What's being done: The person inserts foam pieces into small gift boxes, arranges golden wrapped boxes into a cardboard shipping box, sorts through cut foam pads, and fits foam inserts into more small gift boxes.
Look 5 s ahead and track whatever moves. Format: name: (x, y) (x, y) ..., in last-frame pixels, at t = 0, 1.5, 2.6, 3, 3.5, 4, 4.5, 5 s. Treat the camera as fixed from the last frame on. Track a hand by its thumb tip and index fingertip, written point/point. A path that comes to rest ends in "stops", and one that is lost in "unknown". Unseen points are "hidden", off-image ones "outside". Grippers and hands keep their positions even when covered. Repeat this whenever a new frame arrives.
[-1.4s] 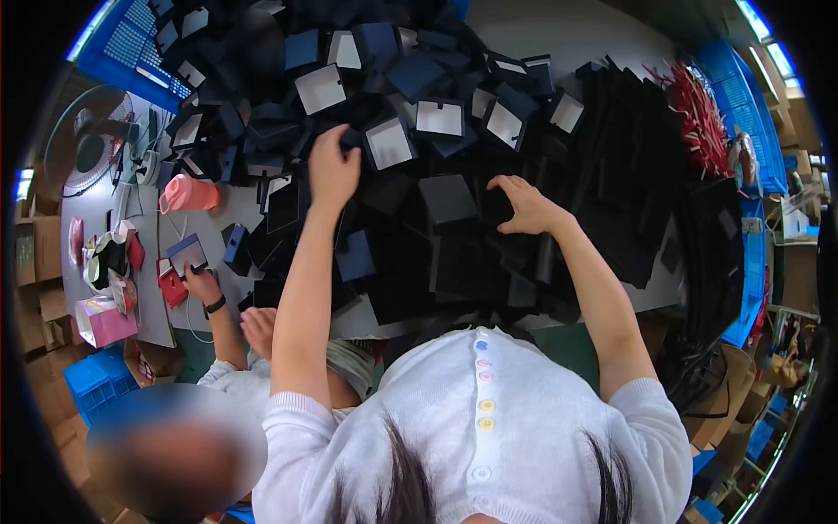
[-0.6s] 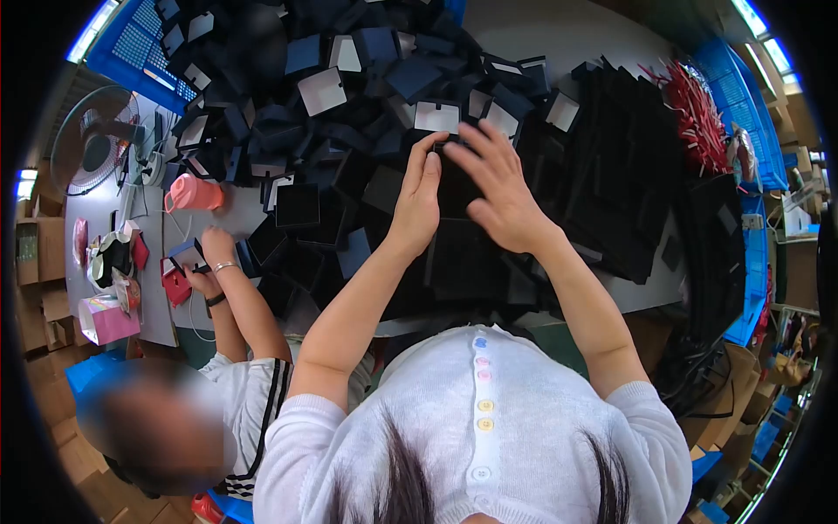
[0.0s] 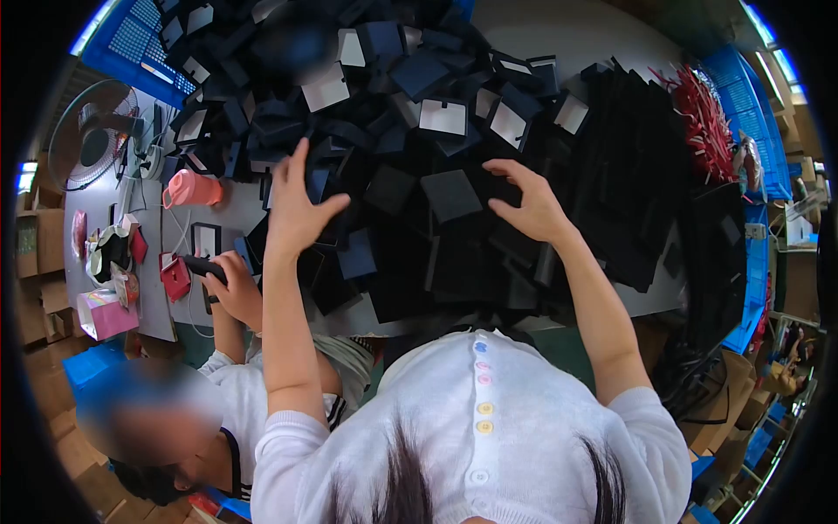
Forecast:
black square foam insert: (452, 195) (421, 343) hidden hidden hidden hidden hidden hidden
left hand: (337, 195)/(307, 139) (400, 336)/(397, 298) (410, 206)/(368, 151) (608, 184)/(595, 158) (604, 185)/(594, 170) (606, 170)/(598, 161) (614, 193)/(591, 168) (609, 211)/(579, 184)
right hand: (496, 202)/(491, 161) (272, 268)/(272, 222) (699, 362)/(701, 361) (672, 211)/(690, 203) (638, 204)/(649, 185) (709, 205)/(703, 185) (707, 186)/(712, 173) (678, 171)/(691, 160)

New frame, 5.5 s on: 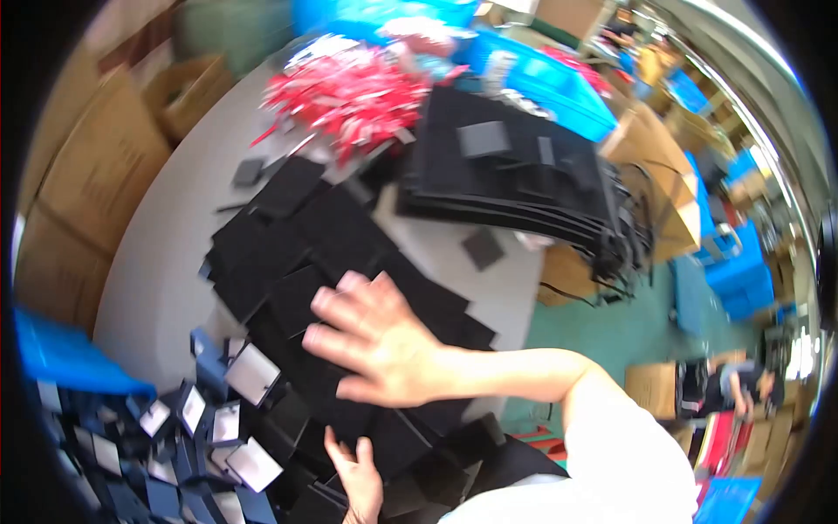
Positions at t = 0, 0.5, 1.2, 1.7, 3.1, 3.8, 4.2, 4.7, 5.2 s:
left hand: (366, 442)/(332, 426) (416, 520)/(371, 505) outside outside outside outside outside outside outside
right hand: (353, 386)/(318, 336) (515, 505)/(505, 502) outside outside outside outside/(412, 521) (379, 513)/(370, 487) outside/(374, 518) outside

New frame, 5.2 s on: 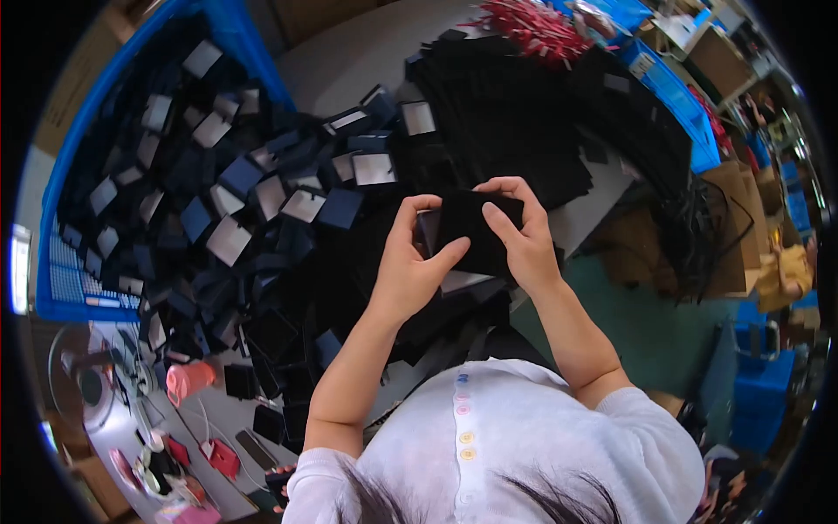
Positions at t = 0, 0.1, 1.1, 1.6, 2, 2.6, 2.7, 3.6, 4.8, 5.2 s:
navy gift box with white interior: (448, 241) (494, 266) (634, 344) (629, 336) (617, 332) (615, 323) (621, 335) (605, 288) (543, 293) (500, 271)
black square foam insert: (477, 233) (530, 250) (685, 296) (681, 295) (670, 297) (665, 283) (671, 299) (677, 323) (559, 304) (512, 278)
left hand: (470, 244)/(445, 203) (514, 266)/(499, 210) (647, 327)/(670, 306) (641, 317)/(668, 289) (628, 318)/(656, 300) (624, 312)/(651, 284) (627, 323)/(654, 293) (612, 265)/(624, 251) (534, 269)/(542, 260) (484, 278)/(462, 232)
right hand: (488, 206)/(486, 191) (544, 220)/(541, 205) (724, 353)/(735, 295) (701, 280)/(685, 261) (732, 310)/(730, 264) (714, 293)/(703, 262) (686, 308)/(681, 274) (675, 299)/(677, 288) (573, 265)/(570, 243) (523, 278)/(545, 234)

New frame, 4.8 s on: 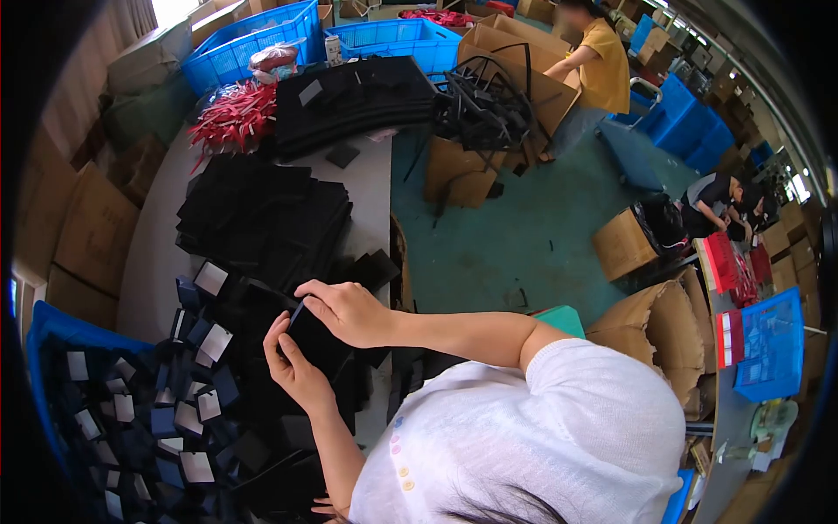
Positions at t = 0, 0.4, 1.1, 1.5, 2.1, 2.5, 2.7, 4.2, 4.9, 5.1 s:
navy gift box with white interior: (318, 334) (283, 350) (246, 481) hidden hidden hidden hidden hidden hidden hidden
black square foam insert: (322, 334) (284, 350) (244, 484) hidden hidden hidden hidden hidden hidden hidden
navy gift box with white interior: hidden hidden hidden (216, 433) (198, 401) (239, 377) (249, 372) hidden hidden hidden
black square foam insert: hidden hidden hidden hidden (250, 340) (248, 363) (252, 367) hidden hidden hidden
navy gift box with white interior: hidden hidden (202, 408) (202, 408) hidden hidden hidden (211, 407) (232, 402) (244, 390)
black square foam insert: hidden hidden hidden hidden hidden hidden hidden (258, 327) (244, 321) (223, 347)
left hand: (285, 333)/(291, 318) (276, 366)/(244, 352) (237, 487)/(219, 484) (224, 433)/(209, 435) (228, 408)/(189, 393) (256, 389)/(215, 356) (234, 376)/(220, 350) (215, 414)/(216, 433) (230, 412)/(205, 404) (234, 399)/(212, 387)
right hand: (311, 298)/(302, 282) (295, 341)/(280, 299) (262, 311)/(255, 299) (290, 365)/(268, 336) (253, 356)/(245, 328) (271, 386)/(243, 371) (284, 388)/(254, 379) (268, 339)/(248, 316) (253, 317)/(247, 303) (244, 343)/(226, 343)

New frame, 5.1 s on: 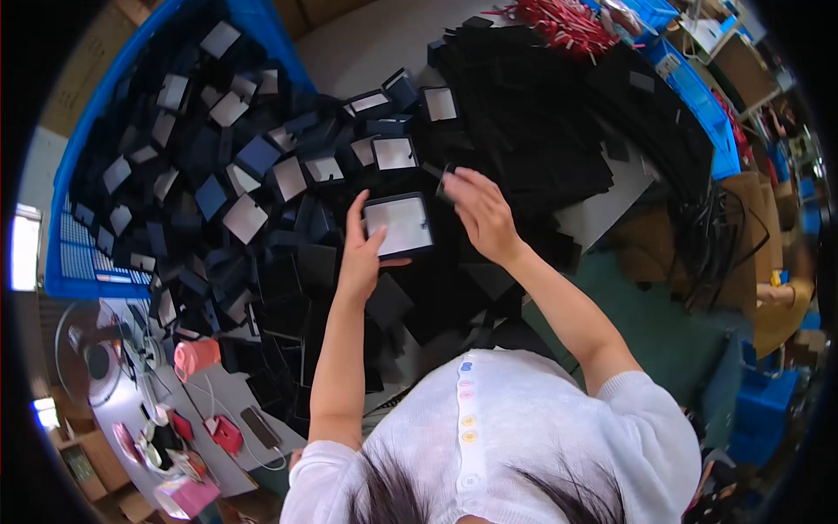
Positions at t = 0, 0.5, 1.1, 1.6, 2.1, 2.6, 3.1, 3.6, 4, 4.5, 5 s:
navy gift box with white interior: (398, 225) (463, 246) (435, 250) hidden hidden hidden hidden hidden hidden hidden hidden
black square foam insert: (443, 183) (463, 248) (442, 251) hidden hidden hidden hidden hidden hidden hidden hidden
left hand: (387, 226)/(371, 191) (446, 233)/(441, 193) (444, 267)/(417, 219) (307, 260)/(255, 265) (732, 241)/(737, 229) (760, 259)/(765, 253) (768, 242)/(771, 237) (768, 241)/(770, 235) (765, 242)/(766, 236) (770, 252)/(773, 246) (760, 238)/(762, 226)
right hand: (465, 202)/(453, 186) (471, 282)/(455, 238) (460, 242)/(465, 214) (559, 266)/(558, 243) (741, 309)/(742, 305) (768, 306)/(768, 305) (749, 238)/(750, 233) (746, 208)/(754, 205) (743, 214)/(748, 208) (748, 217)/(754, 212) (747, 266)/(751, 264)

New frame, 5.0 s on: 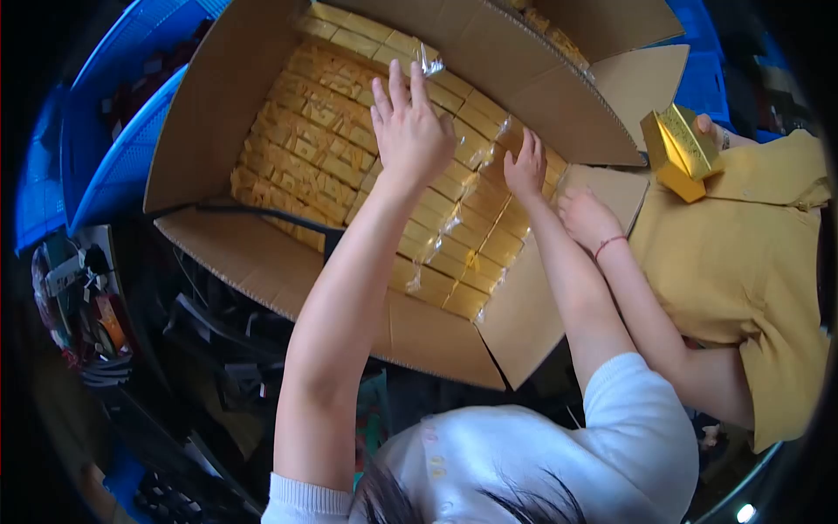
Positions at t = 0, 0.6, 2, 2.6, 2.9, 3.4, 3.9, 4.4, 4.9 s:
wrapped pack of gold boxes: (367, 39) (367, 39) (367, 39) (347, 47) (346, 47) (310, 41) (464, 162) (505, 291) (510, 269)
left hand: (444, 112)/(413, 63) (413, 95)/(405, 57) (394, 142)/(389, 106) (372, 118)/(363, 91) (372, 118)/(363, 92) (368, 123)/(362, 94) (381, 151)/(435, 142) (465, 222)/(485, 234) (470, 226)/(485, 244)
right hand: (513, 152)/(528, 131) (472, 120)/(486, 86) (466, 112)/(477, 80) (396, 77)/(400, 43) (392, 76)/(396, 37) (370, 42)/outside (575, 183)/(577, 160) (569, 290)/(551, 281) (565, 276)/(591, 247)

